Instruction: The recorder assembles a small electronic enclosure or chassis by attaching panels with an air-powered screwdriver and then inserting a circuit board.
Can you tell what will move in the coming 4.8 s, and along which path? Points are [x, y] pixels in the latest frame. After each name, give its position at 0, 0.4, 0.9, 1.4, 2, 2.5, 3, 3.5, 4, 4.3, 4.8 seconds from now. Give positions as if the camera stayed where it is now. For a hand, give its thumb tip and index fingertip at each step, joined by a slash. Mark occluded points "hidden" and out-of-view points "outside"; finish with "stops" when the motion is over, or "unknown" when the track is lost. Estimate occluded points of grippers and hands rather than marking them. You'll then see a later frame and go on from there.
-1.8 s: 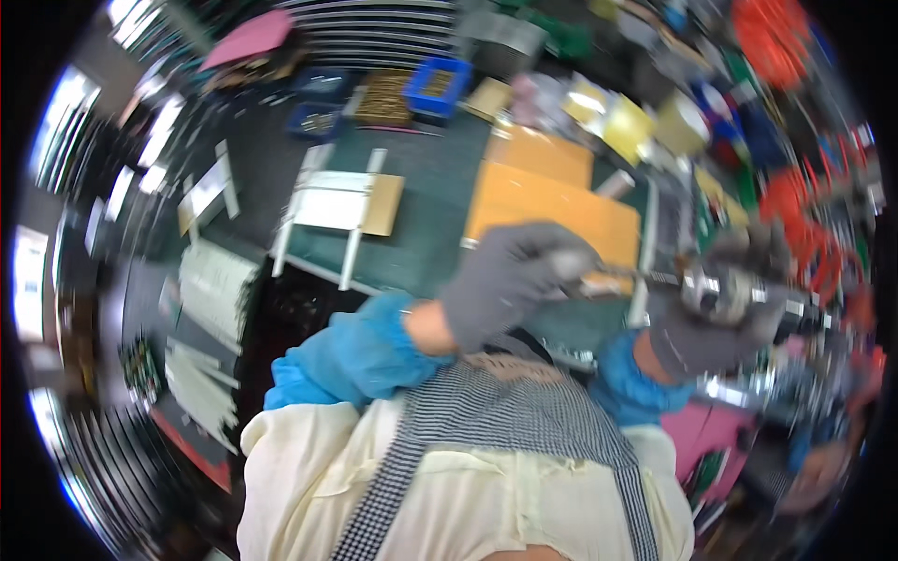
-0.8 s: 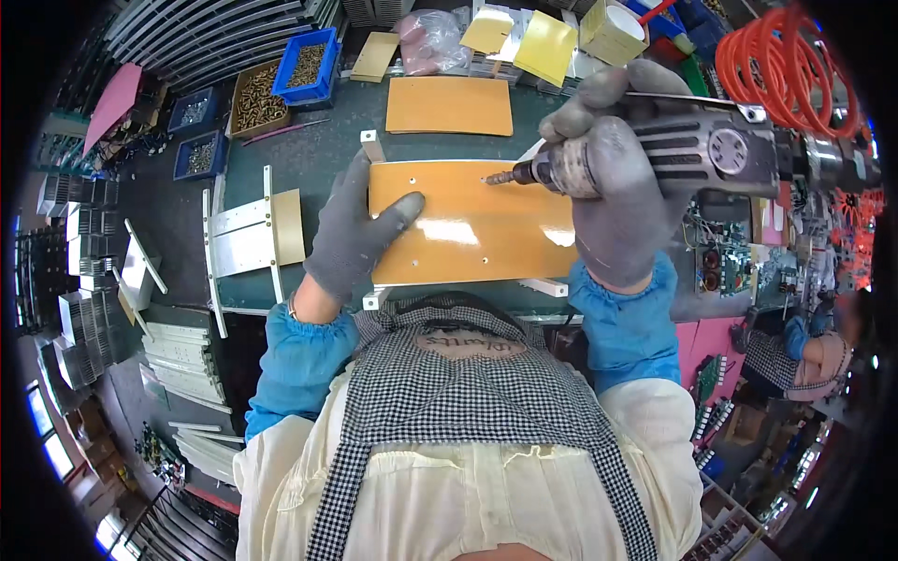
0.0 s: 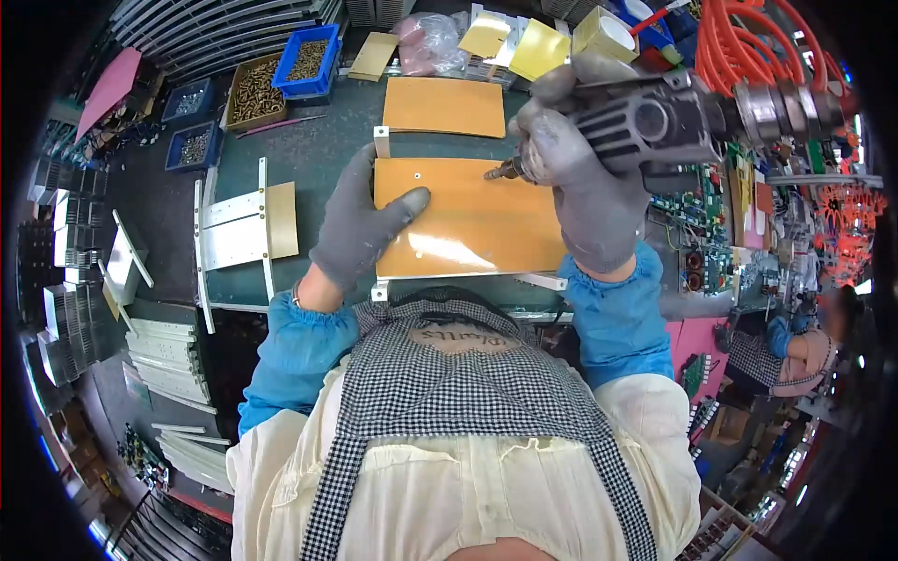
pneumatic screwdriver: [629, 129] [585, 81] [573, 97] [576, 98] [570, 95] [577, 103] [586, 86] [582, 101] [575, 94] [570, 90] [588, 65]
left hand: [424, 196]/[404, 154] [413, 196]/[377, 150] [382, 294]/[389, 217] [409, 275]/[392, 213] [421, 274]/[398, 210] [428, 269]/[385, 199] [418, 259]/[382, 204] [417, 261]/[391, 213] stops
right hand: [545, 122]/[573, 54] [484, 83]/[499, 61] [491, 74]/[500, 49] [493, 60]/[524, 51] [486, 94]/[532, 50] [548, 96]/[546, 55] [516, 86]/[553, 48] [495, 108]/[526, 54] [490, 96]/[515, 62] [489, 101]/[513, 52] [508, 73]/[528, 9]

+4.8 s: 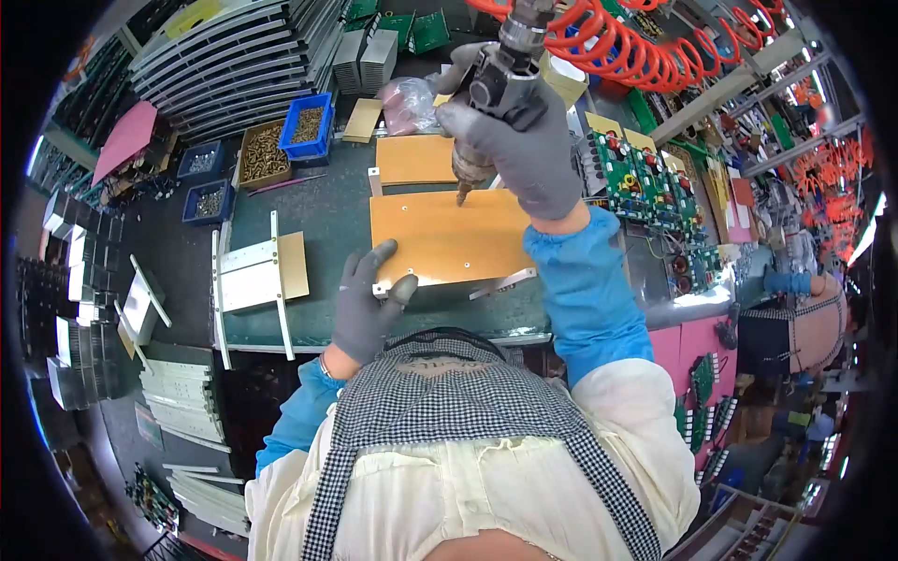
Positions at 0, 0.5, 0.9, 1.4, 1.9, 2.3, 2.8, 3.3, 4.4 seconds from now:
pneumatic screwdriver: [498, 95] [627, 164] [624, 194] [599, 188] [596, 209] [521, 206] [529, 190] [544, 185] [558, 191]
chassis assembly with orange panel: [449, 236] [448, 236] [448, 236] [448, 236] [467, 233] [467, 230] [473, 245] [462, 238] [470, 242]
left hand: [412, 281]/[388, 246] [354, 313]/[349, 251] [321, 222]/[334, 211] [336, 204]/[365, 204] [374, 170]/[376, 217] [360, 179]/[363, 220] [332, 194]/[347, 218] [369, 206]/[385, 202] [364, 225]/[378, 197]
right hand: [447, 111]/[456, 68] [606, 139]/[587, 103] [598, 171]/[634, 115] [563, 177]/[598, 123] [543, 212]/[610, 140] [448, 224]/[482, 144] [442, 185]/[492, 119] [481, 168]/[533, 122] [488, 186]/[554, 121]

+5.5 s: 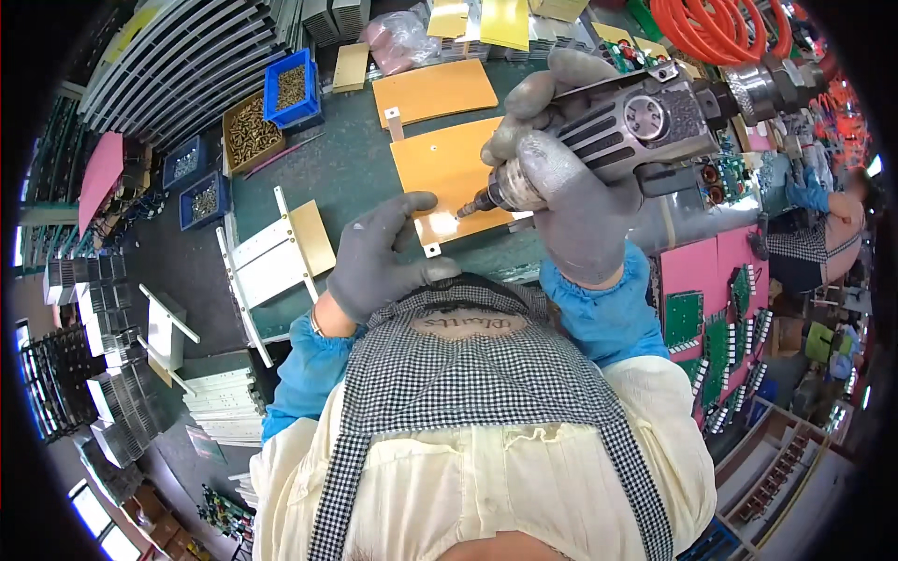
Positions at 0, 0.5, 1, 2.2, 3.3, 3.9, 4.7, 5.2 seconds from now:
pneumatic screwdriver: [610, 136] [568, 138] [541, 96] [580, 101] [600, 77] [481, 29] [590, 24] [612, 88]
chassis assembly with orange panel: [470, 175] [472, 176] [467, 174] [499, 163] [486, 180] [492, 173] [480, 177] [502, 162]
left hand: [457, 279]/[424, 201] [454, 267]/[422, 202] [427, 268]/[414, 198] [361, 179]/[374, 163] [416, 179]/[428, 134] [419, 189]/[415, 144] [375, 170]/[390, 151] [381, 113]/[400, 134]
right hand: [528, 146]/[547, 54] [463, 168]/[479, 76] [424, 167]/[443, 105] [503, 113]/[543, 7] [555, 50]/[551, 24] [415, 49]/outside [469, 38]/outside [515, 60]/outside

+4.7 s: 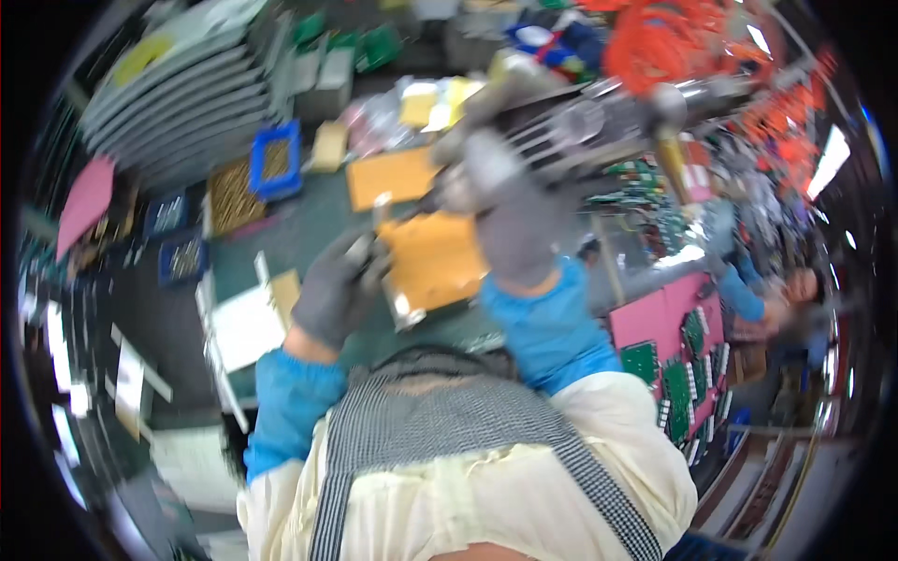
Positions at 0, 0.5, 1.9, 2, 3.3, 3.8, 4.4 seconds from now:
pneumatic screwdriver: [547, 143] [515, 175] [575, 195] [575, 195] [569, 235] [581, 256] [559, 266]
chassis assembly with orange panel: [449, 255] [466, 242] [449, 244] [449, 245] [462, 252] stops
left hand: [365, 247]/[377, 231] [373, 197]/[387, 216] [467, 272]/[474, 268] [466, 272]/[473, 268] [317, 292]/[324, 274] [253, 308]/[258, 290] [176, 208]/[179, 204]
right hand: [466, 154]/[492, 107] [496, 172]/[546, 111] [532, 212]/[557, 166] [530, 212]/[555, 167] [543, 235]/[554, 216] [546, 266]/[552, 256] [548, 283]/[554, 277]

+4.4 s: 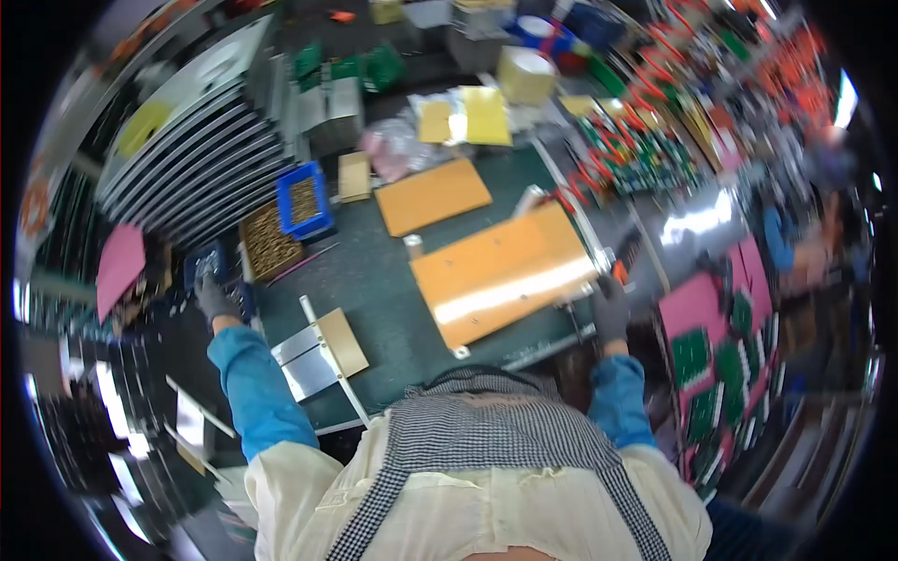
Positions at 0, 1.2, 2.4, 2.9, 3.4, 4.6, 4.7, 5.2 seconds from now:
pneumatic screwdriver: [600, 264] [554, 269] stops
chassis assembly with orange panel: [502, 276] [464, 274] [437, 267] [437, 257] [437, 257] [426, 253] [429, 243] [356, 234]
left hand: [211, 264]/[214, 258] [385, 304]/[399, 301] [374, 300]/[397, 295] [366, 368]/[370, 358] [357, 378]/[351, 367] [345, 271]/[366, 258] [349, 267]/[369, 255] [285, 258]/[302, 244]
right hand: [591, 284]/[597, 276] [557, 269]/[548, 260] [536, 276]/[523, 276] [527, 256]/[512, 250] [557, 267]/[546, 262] [489, 273]/[488, 257] [491, 262]/[491, 247] [387, 259]/[384, 245]

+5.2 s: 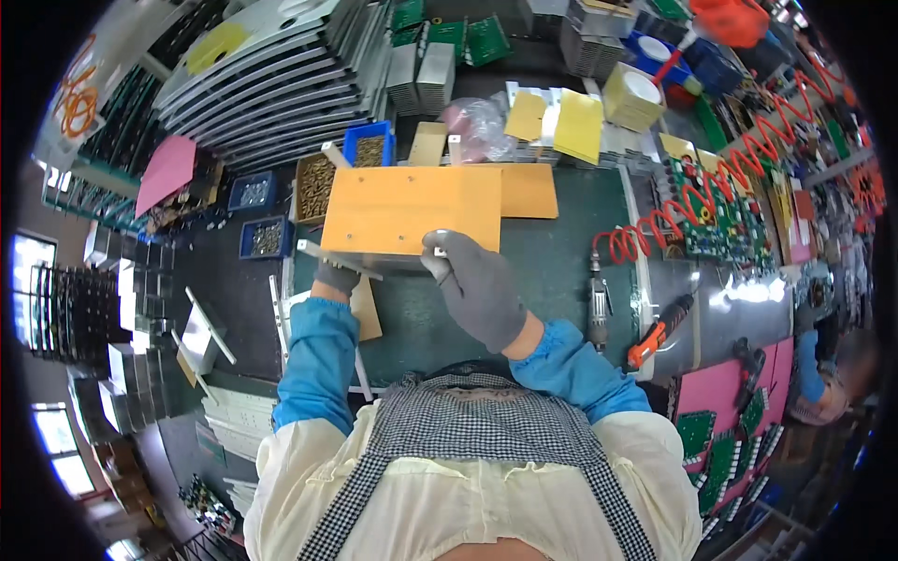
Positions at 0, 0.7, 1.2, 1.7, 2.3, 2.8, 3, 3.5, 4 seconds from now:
chassis assembly with orange panel: [411, 213] [389, 206] stops
aluminum heat sink with white rails: [312, 317] [312, 317] [312, 317] [312, 317] [270, 304] [294, 312] [376, 340] [545, 331] [519, 308]
aluminum heat sink with white rails: [201, 338] [201, 338] [201, 338] [201, 339] [182, 316] [180, 340] [228, 324] [383, 355] [486, 365]
left hand: [334, 211]/[355, 202] [263, 314]/[258, 309] [273, 391]/[268, 390] [225, 348]/[206, 320] [177, 314]/[177, 307] [130, 313]/[125, 300] [157, 289]/[166, 267] [299, 311]/[296, 287] [422, 348]/[416, 321]
right hand: [433, 260]/[434, 244] [452, 306]/[448, 281] [403, 390]/[392, 372] [381, 365]/[361, 362] [260, 359]/[252, 349] [259, 339]/[252, 314] [375, 378]/[374, 346] [638, 356]/[633, 330] [616, 306]/[603, 285]

